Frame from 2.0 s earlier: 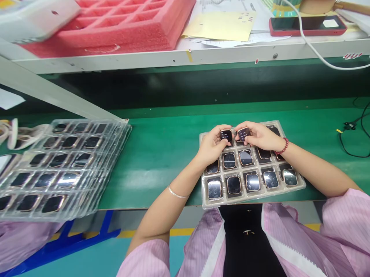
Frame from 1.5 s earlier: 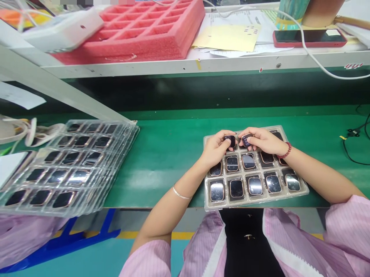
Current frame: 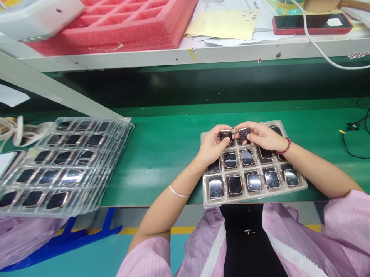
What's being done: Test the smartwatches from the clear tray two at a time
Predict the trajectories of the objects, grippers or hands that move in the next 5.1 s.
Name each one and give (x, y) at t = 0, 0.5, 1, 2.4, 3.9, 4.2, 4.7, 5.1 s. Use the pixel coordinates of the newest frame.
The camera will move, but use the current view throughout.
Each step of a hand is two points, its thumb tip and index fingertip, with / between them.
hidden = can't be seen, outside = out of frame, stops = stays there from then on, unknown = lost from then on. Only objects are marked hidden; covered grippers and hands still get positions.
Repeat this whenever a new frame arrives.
left hand: (232, 140)/(231, 130) (232, 141)/(232, 128) (229, 143)/(231, 125) (236, 139)/(231, 122) (234, 142)/(233, 125) (234, 142)/(233, 126) (234, 141)/(233, 126) (234, 139)/(230, 125)
right hand: (245, 139)/(234, 131) (246, 142)/(234, 131) (248, 141)/(235, 128) (240, 138)/(234, 131) (241, 141)/(236, 137) (241, 141)/(237, 137) (241, 140)/(236, 135) (243, 132)/(238, 127)

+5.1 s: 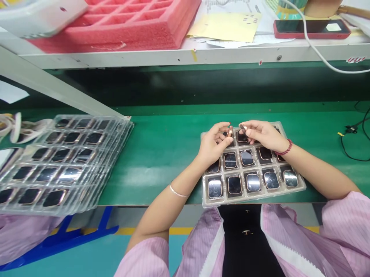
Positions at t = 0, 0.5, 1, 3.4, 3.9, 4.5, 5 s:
square smartwatch with rose-gold case: (243, 129) (247, 127) (245, 132) (260, 133) (260, 133) (258, 132) (250, 126)
square smartwatch with rose-gold case: (225, 138) (225, 138) (225, 138) (225, 138) (225, 138) (228, 133) (230, 132)
left hand: (233, 139)/(229, 125) (232, 137)/(231, 124) (231, 141)/(232, 128) (220, 135)/(224, 129) (232, 139)/(228, 134) (234, 132)/(235, 122) (235, 133)/(235, 122)
right hand: (242, 132)/(237, 127) (244, 129)/(239, 121) (245, 141)/(236, 128) unknown

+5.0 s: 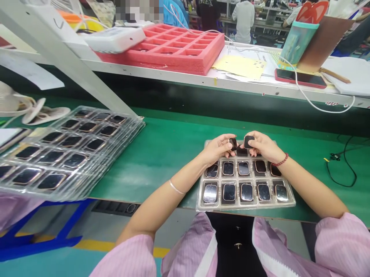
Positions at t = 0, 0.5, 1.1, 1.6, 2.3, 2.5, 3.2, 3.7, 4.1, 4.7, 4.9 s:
left hand: (236, 145)/(237, 136) (232, 146)/(237, 134) (233, 148)/(237, 137) (234, 149)/(236, 140) (239, 146)/(238, 144) (239, 148)/(237, 144) (238, 148)/(239, 146) (235, 148)/(240, 145) (237, 148)/(236, 146) (232, 149)/(235, 142) (233, 151)/(234, 142)
right hand: (244, 144)/(245, 140) (251, 139)/(246, 139) (251, 145)/(243, 139) (247, 147)/(242, 139) stops

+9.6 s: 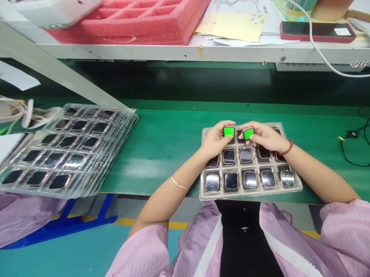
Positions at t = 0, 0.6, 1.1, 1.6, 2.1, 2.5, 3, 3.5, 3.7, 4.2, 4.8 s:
left hand: (235, 137)/(235, 125) (237, 137)/(234, 128) (236, 130)/(233, 133) (231, 127)/(235, 128) (234, 133)/(235, 123) (237, 134)/(236, 127) (234, 129)/(236, 129) (234, 136)/(236, 123) (234, 138)/(236, 124) (234, 138)/(234, 126) (234, 134)/(236, 126)
right hand: (247, 140)/(238, 130) (247, 141)/(238, 133) (245, 133)/(242, 135) (244, 137)/(243, 137) (244, 141)/(242, 135) (244, 141)/(242, 136) (245, 142)/(241, 134) stops

